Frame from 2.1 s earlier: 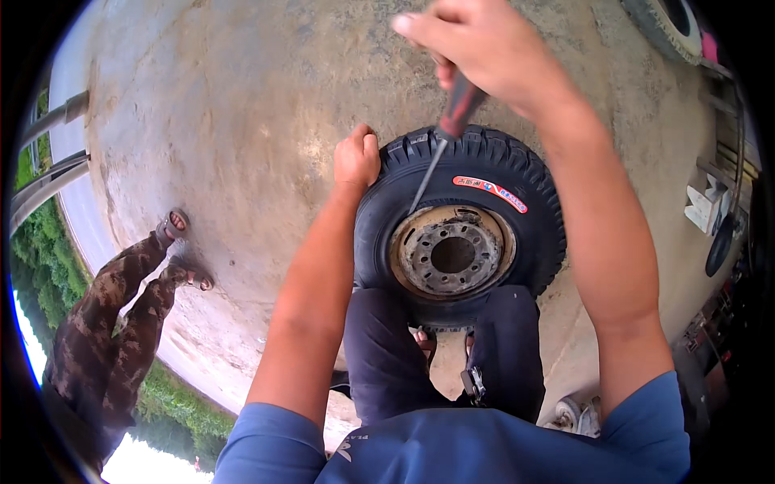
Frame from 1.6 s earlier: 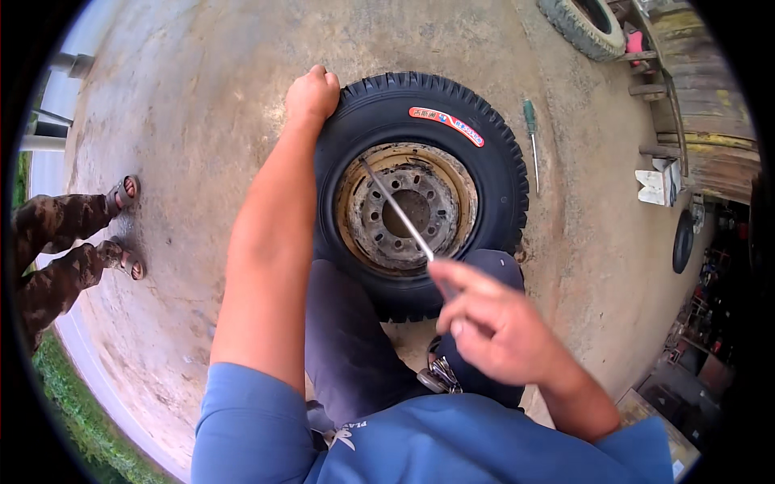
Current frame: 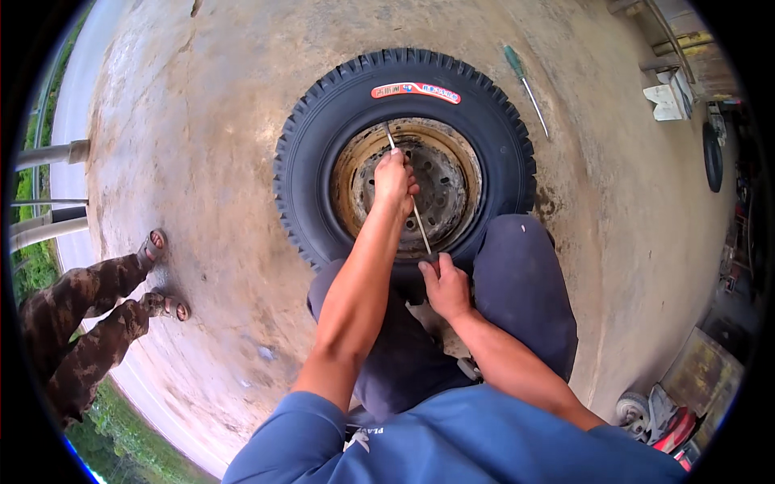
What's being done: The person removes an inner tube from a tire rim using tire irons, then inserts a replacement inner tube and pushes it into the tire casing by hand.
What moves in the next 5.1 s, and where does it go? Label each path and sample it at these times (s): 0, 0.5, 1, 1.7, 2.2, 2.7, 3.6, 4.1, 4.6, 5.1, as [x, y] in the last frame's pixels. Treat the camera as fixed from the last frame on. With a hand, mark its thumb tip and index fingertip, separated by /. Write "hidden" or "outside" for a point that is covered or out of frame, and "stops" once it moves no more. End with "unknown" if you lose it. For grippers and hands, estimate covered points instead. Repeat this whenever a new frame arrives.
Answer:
black tire on steel rim: [406, 173] [406, 173] [386, 164] [404, 164] [398, 150] [403, 166] [357, 205] [352, 223] [368, 233] [359, 302]
red-and-black handled long screwdriver: [412, 203] [421, 188] [361, 91] [328, 24] [374, 162] [481, 102] [463, 217] [488, 207] [496, 256] [473, 288]
left hand: [396, 146]/[405, 157] [384, 117]/[389, 124] [319, 67]/[318, 84] [314, 86]/[311, 104] [309, 74]/[306, 86] [326, 180]/[276, 166] [309, 232]/[265, 226] [258, 205]/[242, 225] [283, 172]/[250, 175] [418, 330]/[414, 306]
right hand: [420, 264]/[433, 267] [428, 218]/[433, 224] [366, 35]/[379, 51] outside [368, 236]/[348, 220] [476, 108]/[487, 76] [475, 225]/[474, 200] [459, 184]/[464, 189] [491, 279]/[490, 260] [537, 283]/[453, 253]

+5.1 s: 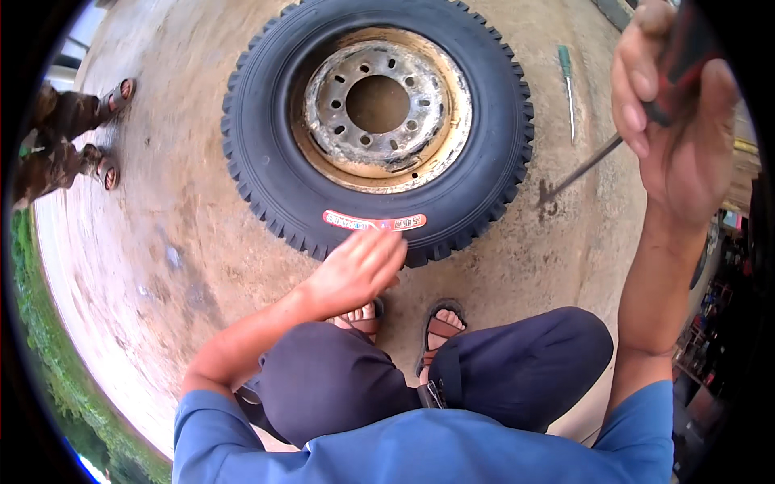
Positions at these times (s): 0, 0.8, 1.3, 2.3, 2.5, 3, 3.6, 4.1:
black tire on steel rim: [378, 126] [367, 135] [368, 136] [409, 129] [409, 129] [409, 129] [409, 129] [400, 123]
red-and-black handled long screwdriver: [624, 136] [442, 72] [398, 119] [468, 183] [430, 213] [414, 291] [395, 311] [343, 288]
green-handled long screwdriver: [569, 91] hidden hidden [593, 101] [556, 82] [579, 127] [667, 196] [530, 123]
left hand: [387, 289]/[397, 249] [327, 276]/[328, 267] [328, 276]/[341, 246] [466, 159]/[406, 186] [428, 208]/[398, 227] [412, 348]/[387, 308] [401, 365]/[378, 325] [335, 343]/[328, 314]

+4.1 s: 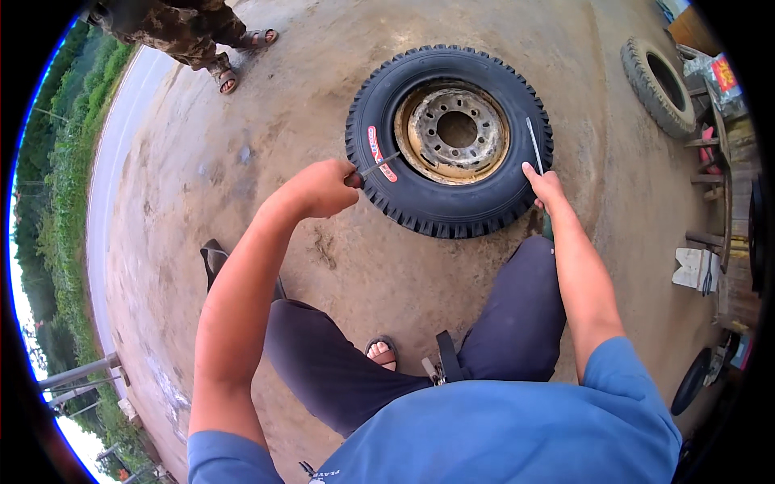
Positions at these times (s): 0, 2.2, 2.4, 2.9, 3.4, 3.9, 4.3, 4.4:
black tire on steel rim: [449, 140] [404, 125] stops
red-and-black handled long screwdriver: [369, 169] [400, 215] [396, 214] [394, 206] [392, 203] [385, 201] [385, 205] [389, 199]
green-handled long screwdriver: [540, 169] [463, 63] [462, 109] [484, 155] [477, 133] [478, 155] [466, 182] [465, 183]
left hand: [348, 193]/[352, 186] [407, 278]/[390, 242] [403, 266]/[387, 235] [408, 236]/[395, 223] [416, 233]/[400, 219] [399, 233]/[392, 222] [386, 238]/[380, 222] [381, 230]/[376, 216]
right hand: [526, 162]/[541, 181] [458, 66]/[467, 49] [457, 115]/[471, 107] [499, 165]/[483, 154] [481, 125]/[481, 129] [482, 156]/[472, 152] [479, 210]/[486, 200] [477, 210]/[483, 200]

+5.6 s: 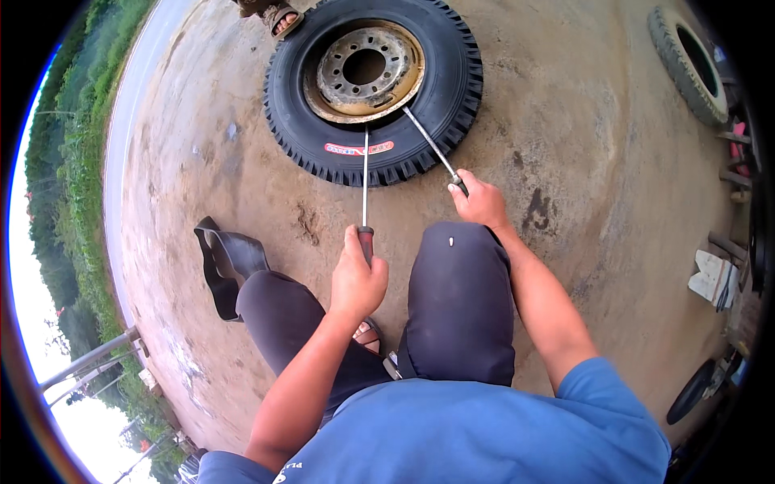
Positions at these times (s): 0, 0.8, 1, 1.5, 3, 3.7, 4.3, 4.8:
red-and-black handled long screwdriver: [366, 200] [386, 194] [382, 193] [382, 194] [396, 198] [376, 202] [374, 202] [386, 197]
green-handled long screwdriver: [437, 152] [438, 109] [383, 97] [452, 145] [451, 130] [451, 154] stops
left hand: [372, 254]/[350, 227] [405, 255]/[389, 248] [405, 253]/[389, 245] [399, 255]/[385, 245] [406, 260]/[391, 248] [387, 270]/[375, 254] [390, 257]/[378, 256] [399, 251]/[390, 260]
right hand: [452, 187]/[459, 172] [462, 120]/[458, 102] [418, 98]/[424, 93] [465, 181]/[481, 178] [468, 166]/[482, 164] [464, 195]/[472, 183] [455, 192]/[464, 183] [466, 186]/[472, 184]

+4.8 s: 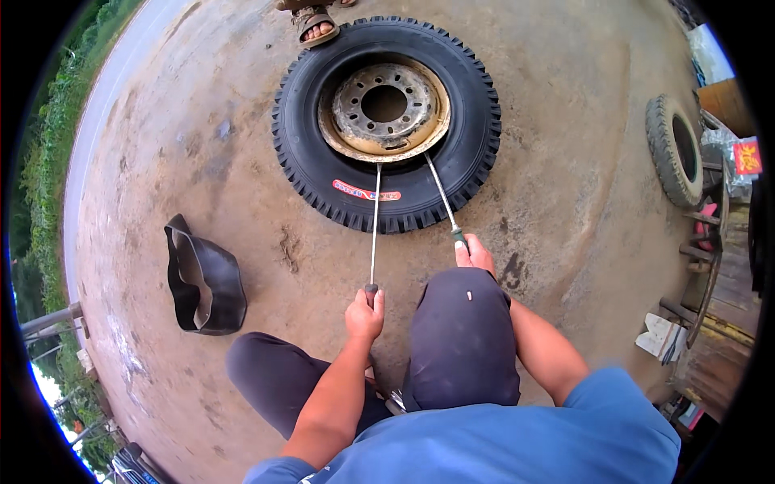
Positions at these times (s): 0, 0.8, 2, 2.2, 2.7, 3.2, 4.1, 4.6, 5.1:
green-handled long screwdriver: [447, 206] [448, 201] [449, 198] [442, 198] [451, 172] [462, 155] [461, 144] [478, 176] [475, 178]
left hand: [381, 291]/[369, 298] [386, 294]/[374, 298] [375, 287]/[364, 288] [373, 283]/[363, 282] [377, 284]/[369, 282] [379, 285]/[371, 282] [380, 283]/[372, 280] [377, 288]/[368, 287] [378, 286]/[365, 288]
right hand: [459, 242]/[462, 240] [454, 238]/[467, 256] [451, 241]/[463, 233] [447, 237]/[462, 235] [489, 189]/[491, 165] [487, 175]/[503, 171] [498, 154]/[508, 159] [499, 206]/[505, 195] [497, 205]/[503, 211]

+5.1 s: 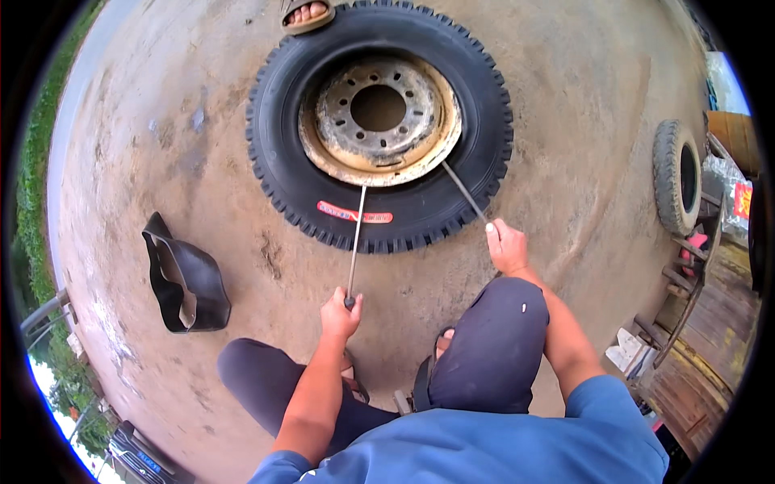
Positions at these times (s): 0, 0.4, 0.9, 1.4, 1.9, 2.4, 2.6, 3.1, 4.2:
green-handled long screwdriver: [471, 201] [467, 202] [476, 208] [475, 198] [487, 198] [486, 195] [472, 201] [483, 234] [483, 234]
black rubber tube liner band: [185, 277] [185, 277] [185, 277] [185, 277] [185, 277] [185, 277] [183, 290] [130, 310] [216, 88]
left hand: [359, 296]/[347, 297] [356, 302]/[339, 300] [364, 311]/[337, 308] [360, 302]/[354, 300] [348, 290]/[353, 285] [244, 269]/[202, 277] [220, 291]/[191, 292] [64, 337]/[70, 334] [72, 169]/[80, 156]
right hand: [490, 228]/[495, 233] [483, 230]/[485, 236] [483, 225]/[496, 233] [484, 212]/[508, 217] [494, 212]/[524, 213] [491, 214]/[516, 206] [474, 215]/[505, 217] [331, 313]/[336, 310] outside

